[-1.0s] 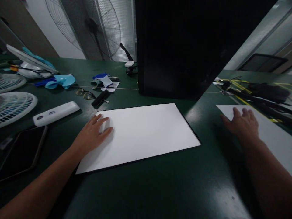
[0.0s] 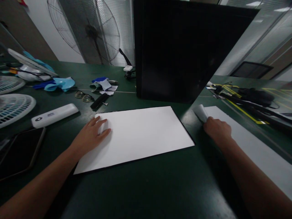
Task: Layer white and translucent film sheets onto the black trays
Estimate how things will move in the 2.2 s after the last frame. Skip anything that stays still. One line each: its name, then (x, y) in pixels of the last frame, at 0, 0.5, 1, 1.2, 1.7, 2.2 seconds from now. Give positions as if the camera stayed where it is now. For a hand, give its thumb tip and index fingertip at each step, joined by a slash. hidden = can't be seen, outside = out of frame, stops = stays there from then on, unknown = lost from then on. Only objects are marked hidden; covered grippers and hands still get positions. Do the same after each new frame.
matte translucent film sheet: (246, 146) (183, 130) (152, 134) (148, 133) (140, 134) (136, 135)
left hand: (109, 129)/(106, 121) (109, 129)/(106, 121) (112, 131)/(105, 120) (110, 129)/(104, 119) (107, 127)/(105, 121) (103, 127)/(104, 121)
right hand: (206, 124)/(210, 124) (165, 143)/(160, 131) (159, 149)/(153, 137) (161, 143)/(161, 134) (157, 158)/(150, 142) (175, 127)/(181, 116)

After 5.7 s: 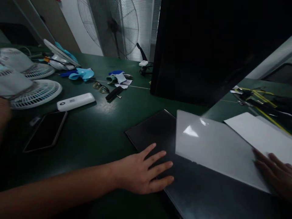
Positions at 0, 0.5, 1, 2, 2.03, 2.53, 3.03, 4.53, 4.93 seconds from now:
black rectangular tray: (192, 173) (156, 150) (164, 139) (160, 139) (160, 139) hidden hidden hidden hidden
glossy translucent film sheet: hidden hidden (222, 134) (163, 141) (163, 139) (162, 138) (161, 138) hidden hidden
glossy translucent film sheet: hidden hidden (236, 136) (217, 131) (217, 131) (224, 131) (243, 124) (161, 137) (161, 139)
left hand: (161, 185)/(173, 180) (139, 179)/(150, 166) (140, 162)/(149, 144) (129, 147)/(134, 125) (129, 148)/(134, 125) (130, 146)/(133, 124) (129, 146)/(133, 124) (129, 134)/(130, 121) (128, 132)/(129, 119)

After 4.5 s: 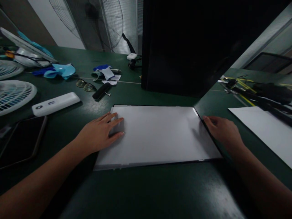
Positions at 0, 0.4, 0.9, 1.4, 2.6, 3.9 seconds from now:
opaque white sheet: (269, 131) (269, 131) (269, 131) (269, 131) (269, 131) (272, 139)
matte translucent film sheet: hidden hidden (256, 142) (243, 137) (174, 132) (154, 133)
right hand: (203, 118)/(206, 121) (220, 115)/(222, 115) (219, 121)/(224, 118) (208, 117)/(214, 112) (186, 132)/(187, 125) (226, 120)/(232, 122)

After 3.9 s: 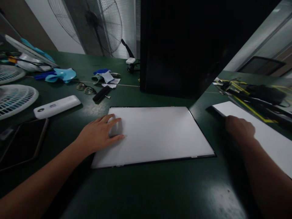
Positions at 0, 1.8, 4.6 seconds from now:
opaque white sheet: (262, 137) (152, 131) (266, 153)
left hand: (123, 135)/(119, 119) (117, 131)/(117, 119) (217, 155)/(218, 151)
right hand: (221, 120)/(226, 121) (202, 115)/(203, 111) (244, 177)/(237, 152)

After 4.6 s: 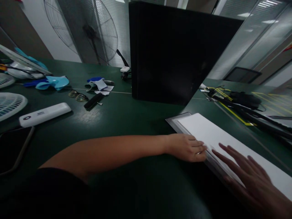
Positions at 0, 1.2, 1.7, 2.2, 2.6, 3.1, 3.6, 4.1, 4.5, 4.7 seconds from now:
black rectangular tray: (224, 158) (148, 133) (141, 122) (141, 120) (141, 120) (141, 120) hidden hidden hidden hidden
opaque white sheet: (237, 153) (215, 120) (202, 123) (181, 127) (141, 127) (146, 122) (145, 122) (142, 125) stops
matte translucent film sheet: hidden hidden hidden (209, 122) (209, 122) (209, 122) (209, 122) (209, 122) (240, 136) (238, 139)
left hand: (200, 158)/(202, 155) (135, 167)/(138, 152) (122, 150)/(129, 133) (107, 121)/(99, 112) (110, 124)/(105, 113) (115, 130)/(115, 121) (111, 128)/(114, 122) (106, 128)/(108, 121) stops
right hand: (226, 179)/(219, 155) (215, 134)/(219, 119) unknown

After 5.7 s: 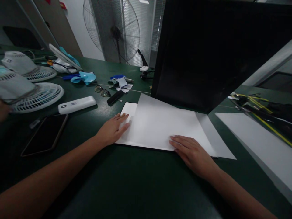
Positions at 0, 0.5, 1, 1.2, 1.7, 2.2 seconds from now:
matte translucent film sheet: (176, 126) (170, 130) (163, 127) (163, 127) (163, 127) hidden
glossy translucent film sheet: (262, 143) (262, 143) (257, 135) (256, 136) (244, 147) (167, 133)
left hand: (129, 124)/(128, 116) (128, 128)/(133, 121) (126, 126)/(132, 121) (126, 127)/(132, 122) (126, 127)/(132, 122) (126, 122)/(129, 116)
right hand: (178, 150)/(168, 142) (175, 156)/(166, 144) (239, 133)/(248, 136) (237, 135)/(243, 136) (211, 136)/(209, 136) (173, 157)/(165, 142)

